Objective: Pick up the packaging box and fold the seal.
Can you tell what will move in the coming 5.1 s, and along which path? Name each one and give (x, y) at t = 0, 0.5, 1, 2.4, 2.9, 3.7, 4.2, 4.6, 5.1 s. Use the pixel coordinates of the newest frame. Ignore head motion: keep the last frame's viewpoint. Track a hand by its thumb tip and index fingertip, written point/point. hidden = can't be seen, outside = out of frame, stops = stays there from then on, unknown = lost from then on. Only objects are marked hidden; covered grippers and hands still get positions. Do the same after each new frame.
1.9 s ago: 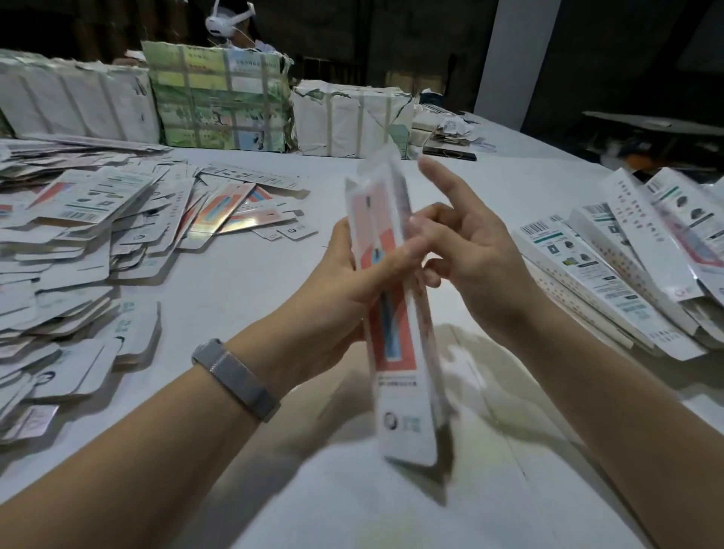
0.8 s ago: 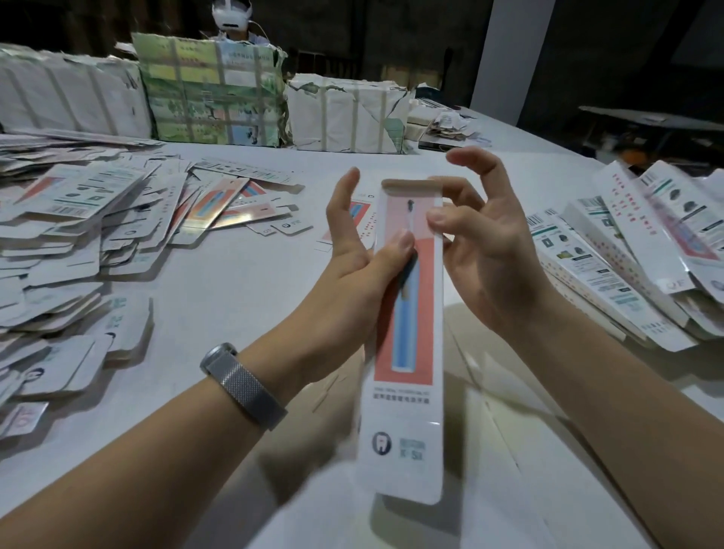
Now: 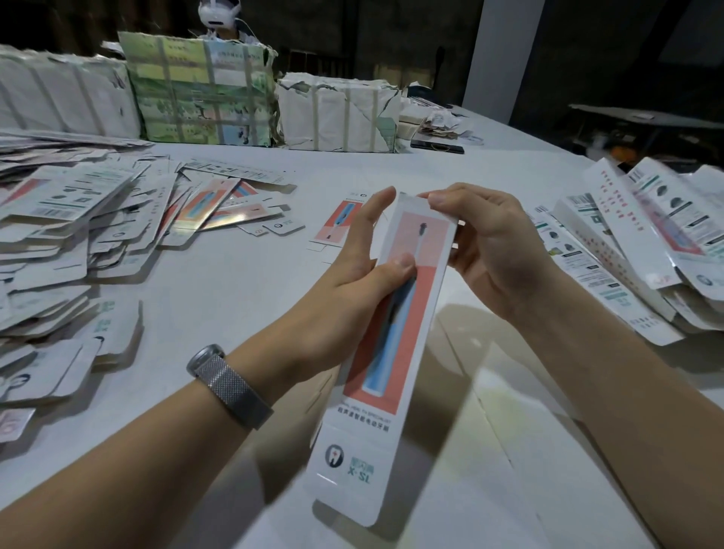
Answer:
white and red toothbrush box: (385, 351) (369, 348) (397, 329) hidden (641, 249) stops
white and red toothbrush box: (74, 192) (74, 192) (74, 192) (74, 192) (74, 192) (98, 175) (336, 257) (332, 288) (361, 297)
left hand: (412, 250)/(406, 180) (393, 251)/(400, 189) (392, 234)/(377, 183) (322, 230)/(336, 233) (163, 208)/(156, 186) (173, 202)/(136, 178) (318, 276)/(350, 183) (297, 166)/(377, 215) (362, 227)/(312, 150)
right hand: (426, 199)/(423, 211) (435, 193)/(412, 210) (412, 193)/(402, 179) (567, 203)/(545, 193) (269, 256)/(253, 255) (271, 225)/(257, 210) (347, 176)/(356, 138) (352, 178)/(357, 153) (377, 161)/(379, 121)

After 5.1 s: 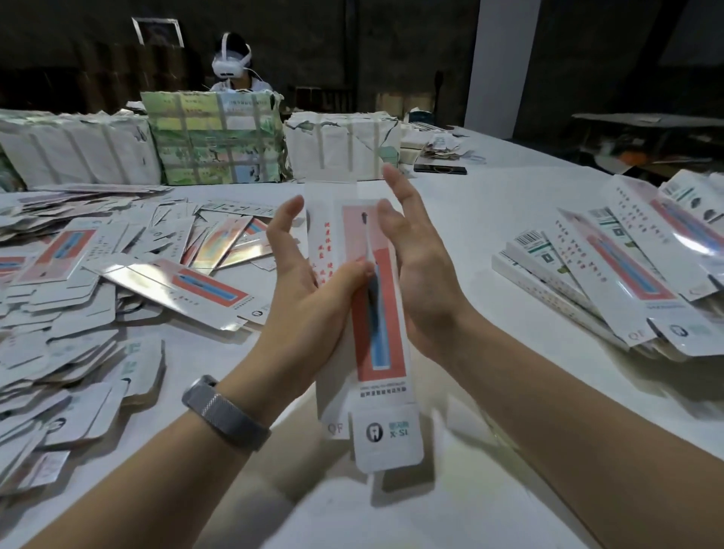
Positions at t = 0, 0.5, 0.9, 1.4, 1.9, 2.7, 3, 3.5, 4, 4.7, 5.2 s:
white and red toothbrush box: (368, 328) (366, 340) (358, 347) (365, 366) (342, 367) (358, 341) (367, 281) (586, 252) (625, 253) stops
white and red toothbrush box: (183, 289) (183, 289) (183, 289) (183, 289) (183, 289) (183, 289) (183, 289) hidden hidden (209, 297) (244, 317)
left hand: (364, 263)/(313, 196) (365, 257)/(338, 195) (364, 267)/(346, 210) (391, 283)/(345, 194) (380, 292)/(361, 197) (364, 266)/(342, 195) (336, 226)/(305, 159) (315, 238)/(345, 225) (278, 281)/(287, 259) (194, 302)/(172, 287) (251, 294)/(197, 282)
right hand: (374, 201)/(374, 164) (377, 216)/(365, 182) (378, 226)/(358, 223) (381, 215)/(381, 217) (379, 212)/(397, 232) (391, 192)/(356, 204) (325, 264)/(338, 183) (573, 224)/(582, 217) (558, 151)/(547, 142) (334, 275)/(318, 294) (303, 286)/(282, 301)

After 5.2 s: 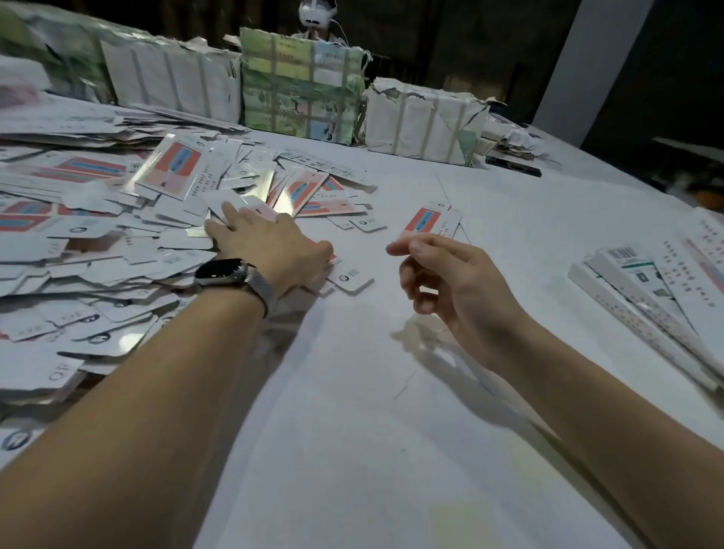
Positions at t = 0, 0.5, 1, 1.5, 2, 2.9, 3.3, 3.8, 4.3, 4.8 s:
white and red toothbrush box: (322, 267) (333, 307) (454, 276) (451, 272) (479, 295) (479, 310) (461, 321) (482, 317) (483, 316) (487, 337)
left hand: (331, 247)/(278, 224) (364, 267)/(357, 214) (452, 260)/(486, 204) (448, 185)/(499, 216) (503, 245)/(472, 174) (498, 208)/(532, 270) (481, 221)/(505, 279) (506, 262)/(497, 266) (501, 220)/(469, 172) (485, 227)/(478, 199)
right hand: (410, 248)/(386, 257) (418, 243)/(395, 252) (519, 194)/(505, 178) (500, 202)/(511, 144) (517, 207)/(515, 146) (523, 195)/(525, 221) (518, 200)/(508, 221) (505, 200)/(501, 161) (490, 203)/(502, 173) (505, 202)/(486, 211)

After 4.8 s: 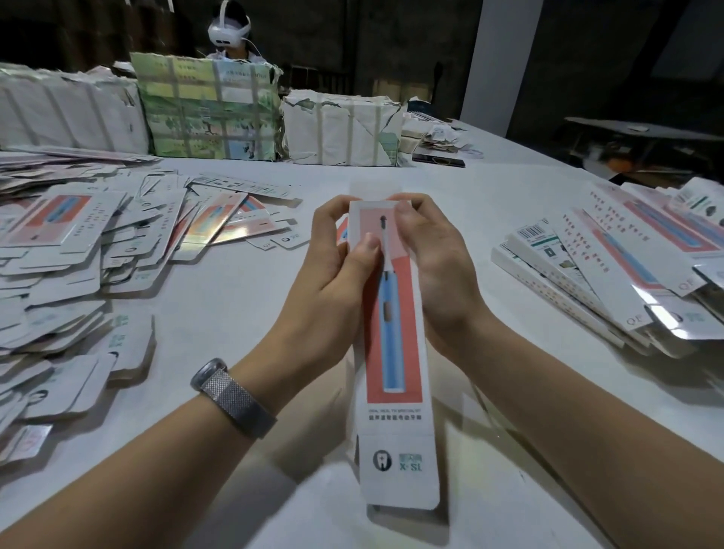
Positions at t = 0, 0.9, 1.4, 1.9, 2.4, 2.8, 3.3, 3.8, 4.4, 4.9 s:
white and red toothbrush box: (390, 345) (382, 362) (378, 365) (373, 359) (372, 281) (563, 219) (620, 241) stops
white and red toothbrush box: (57, 218) (57, 218) (57, 218) (57, 218) (57, 218) (57, 218) (57, 218) (57, 218) (78, 224) (102, 224)
left hand: (376, 233)/(370, 204) (390, 248)/(383, 195) (391, 250)/(392, 204) (375, 235)/(376, 209) (337, 203)/(311, 183) (346, 219)/(349, 188) (345, 237)/(365, 235) (251, 252)/(244, 228) (180, 270)/(175, 240) (192, 263)/(183, 231)
right hand: (394, 204)/(378, 215) (392, 221)/(384, 218) (403, 211)/(396, 219) (401, 192)/(381, 210) (342, 265)/(352, 183) (536, 203)/(540, 192) (531, 196)/(519, 185) (365, 244)/(349, 253) (302, 275)/(279, 282) (318, 277)/(294, 286)

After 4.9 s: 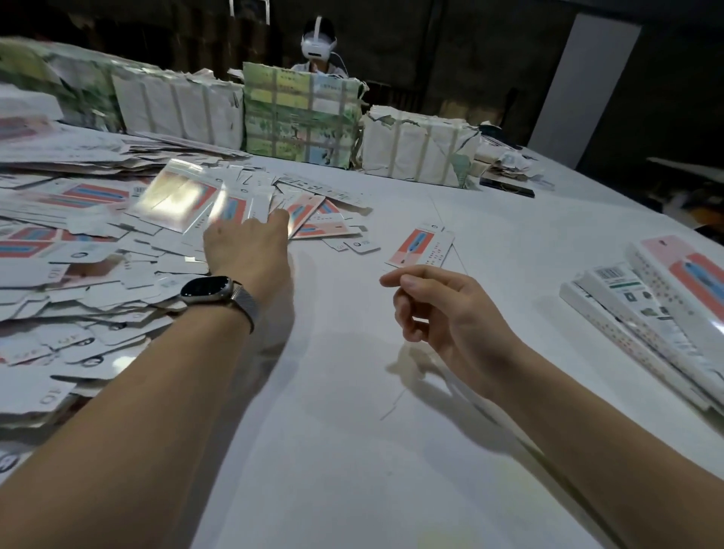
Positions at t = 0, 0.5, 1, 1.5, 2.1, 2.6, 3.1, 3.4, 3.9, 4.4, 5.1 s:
white and red toothbrush box: (235, 211) (377, 211) (556, 278) (540, 314) (502, 323) (474, 327) (507, 355) (530, 346) (520, 348) (516, 368) (508, 376)
left hand: (278, 253)/(276, 224) (341, 230)/(372, 199) (437, 329)/(468, 254) (449, 271)/(479, 245) (439, 235)/(489, 265) (420, 235)/(474, 277) (460, 244)/(479, 302) (478, 257)/(454, 203) (462, 249)/(469, 224) (483, 269)/(475, 227) (484, 266)/(490, 216)
right hand: (401, 284)/(379, 288) (437, 252)/(411, 248) (480, 221)/(518, 173) (466, 241)/(469, 204) (457, 242)/(460, 222) (442, 261)/(444, 211) (478, 228)/(494, 259) (488, 222)/(503, 221) (479, 240)/(474, 233) (495, 223)/(495, 241) (495, 236)/(496, 251)

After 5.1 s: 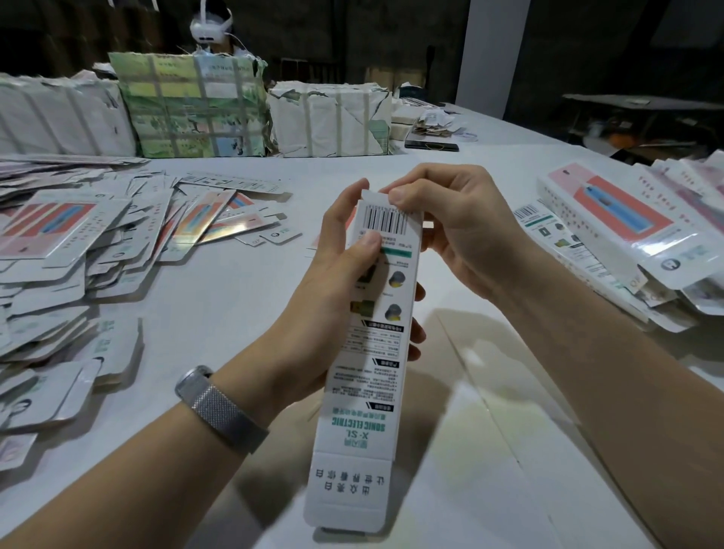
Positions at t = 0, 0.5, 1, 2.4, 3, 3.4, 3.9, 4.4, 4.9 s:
white and red toothbrush box: (370, 357) (352, 352) (368, 329) (615, 226) (602, 194) stops
white and red toothbrush box: (63, 229) (63, 229) (63, 229) (63, 229) (63, 229) (63, 229) (63, 229) (122, 230) (334, 209)
left hand: (376, 231)/(373, 176) (360, 220)/(371, 197) (351, 203)/(355, 179) (328, 223)/(359, 221) (305, 245)/(314, 230) (197, 272)/(184, 248) (162, 270)/(140, 229) (158, 291)/(155, 226) (310, 256)/(302, 193)
right hand: (391, 197)/(392, 212) (388, 182)/(364, 198) (370, 185)/(355, 169) (600, 190)/(585, 182) (358, 206)/(340, 209) (266, 251)/(246, 260) (281, 256)/(259, 267) (285, 256)/(264, 265) (357, 185)/(379, 147)

